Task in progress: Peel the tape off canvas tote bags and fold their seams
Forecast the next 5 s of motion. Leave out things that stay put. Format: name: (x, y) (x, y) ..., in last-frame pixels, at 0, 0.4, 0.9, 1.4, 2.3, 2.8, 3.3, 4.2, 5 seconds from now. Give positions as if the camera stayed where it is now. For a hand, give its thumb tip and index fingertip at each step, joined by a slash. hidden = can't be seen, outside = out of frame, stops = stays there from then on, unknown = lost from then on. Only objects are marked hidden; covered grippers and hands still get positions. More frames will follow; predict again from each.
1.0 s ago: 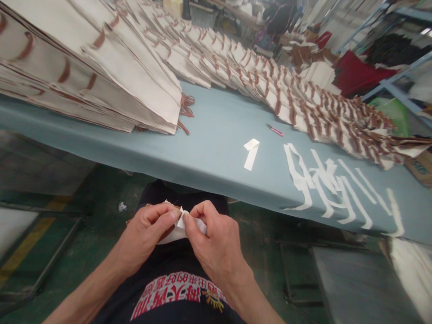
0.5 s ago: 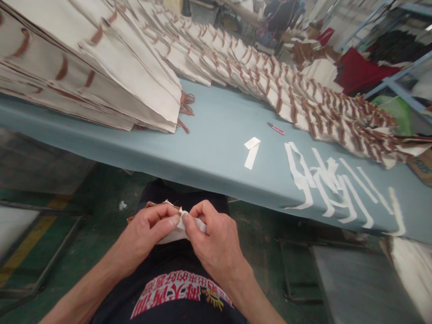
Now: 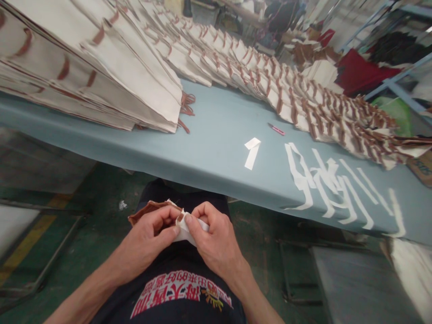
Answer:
cream canvas tote bag with brown lining: (177, 229) (177, 228) (168, 220) (192, 244) (181, 246) (181, 254) (183, 247) (189, 244) (191, 255)
left hand: (185, 228)/(185, 227) (178, 224)/(179, 230) (183, 226)/(185, 235) (177, 223)/(178, 232) (167, 233)/(162, 248) (182, 241)/(167, 248) (182, 228)/(178, 237) (168, 225)/(188, 228) (173, 232)/(190, 225)
right hand: (186, 216)/(193, 227) (184, 219)/(191, 228) (191, 210)/(193, 223) (199, 202)/(194, 201) (163, 241)/(197, 238) (162, 240)/(197, 240) (179, 234)/(197, 233) (176, 238)/(197, 235) (183, 220)/(205, 239)

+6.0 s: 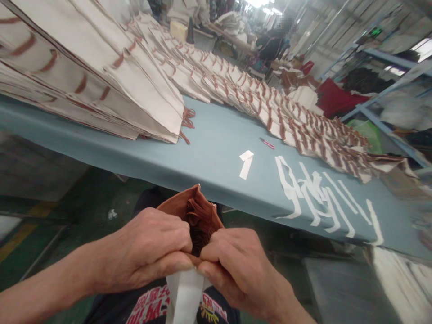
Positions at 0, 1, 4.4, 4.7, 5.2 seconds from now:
cream canvas tote bag with brown lining: (191, 261) (198, 278) (207, 269) (208, 260) (206, 259)
left hand: (187, 255)/(173, 265) (214, 247)/(174, 273) unknown
right hand: (198, 268)/(203, 277) (204, 257)/(220, 272) (194, 263)/(222, 261) (201, 247)/(223, 252) (216, 233)/(220, 247)

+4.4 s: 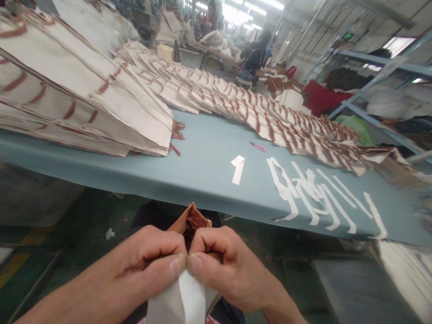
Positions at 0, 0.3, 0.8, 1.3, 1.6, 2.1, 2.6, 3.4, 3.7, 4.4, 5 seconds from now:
cream canvas tote bag with brown lining: (186, 283) (189, 274) (189, 273) (188, 278) (190, 279) (190, 278) (187, 275) (187, 267) (185, 269) (187, 285) (188, 281)
right hand: (168, 278)/(206, 274) (178, 261)/(208, 264) (193, 245)/(207, 259) (195, 243)/(207, 258) (197, 245)/(209, 260) (197, 257)/(208, 268) (182, 269)/(204, 272) (190, 248)/(207, 256) (189, 248)/(209, 254) (198, 267)/(215, 274) (190, 265)/(208, 282)

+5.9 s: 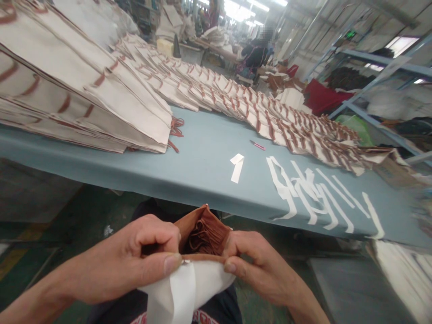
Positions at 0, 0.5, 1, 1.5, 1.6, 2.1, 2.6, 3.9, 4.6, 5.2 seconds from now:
cream canvas tote bag with brown lining: (191, 274) (189, 273) (178, 286) (176, 277) (180, 275) (186, 273) (183, 259) (171, 262) (167, 280) (154, 273)
left hand: (183, 260)/(150, 271) (186, 258)/(151, 269) (201, 263)/(158, 268) (174, 255)/(144, 263) (174, 246)/(147, 257) (204, 235)/(167, 249) (188, 224)/(159, 246) (179, 229)/(158, 247) (156, 258)/(124, 279) unknown
right hand: (224, 265)/(231, 275) (220, 266)/(224, 268) (170, 273)/(203, 268) (184, 264)/(208, 273) (192, 259)/(212, 269) (183, 253)/(211, 251) (194, 233)/(207, 241) (199, 236)/(205, 246) (187, 261)/(201, 277) (169, 235)/(185, 252)

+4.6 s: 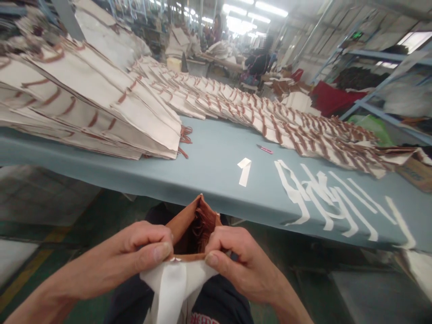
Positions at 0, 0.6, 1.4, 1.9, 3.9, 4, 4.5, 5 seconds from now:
cream canvas tote bag with brown lining: (182, 270) (171, 263) (159, 265) (180, 258) (168, 273) (166, 273) (158, 285) (183, 273)
right hand: (200, 253)/(213, 271) (183, 230)/(198, 246) (183, 246)/(193, 255) (198, 232)/(216, 244) (167, 255)/(198, 251) (166, 256)/(198, 252) (178, 254)/(193, 254) (182, 258)/(201, 257)

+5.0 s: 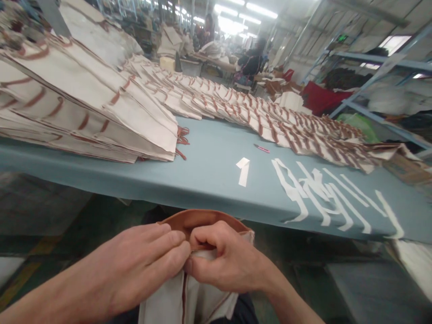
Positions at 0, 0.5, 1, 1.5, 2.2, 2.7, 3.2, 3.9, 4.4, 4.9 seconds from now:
cream canvas tote bag with brown lining: (192, 283) (203, 278) (196, 273) (196, 265) (190, 263) (198, 261) (208, 275) (197, 285) (201, 281) (202, 280)
left hand: (174, 252)/(180, 272) (176, 249)/(197, 262) (189, 245)/(184, 261) (189, 239)/(190, 250) (206, 239)/(175, 253) unknown
right hand: (189, 267)/(209, 264) (195, 262)/(210, 261) (212, 257)/(217, 270) (199, 251)/(210, 263) (198, 245)/(206, 262) (222, 247)/(217, 247) (206, 272)/(229, 276) (192, 262)/(213, 261) (194, 257)/(215, 256) (194, 254)/(214, 257)

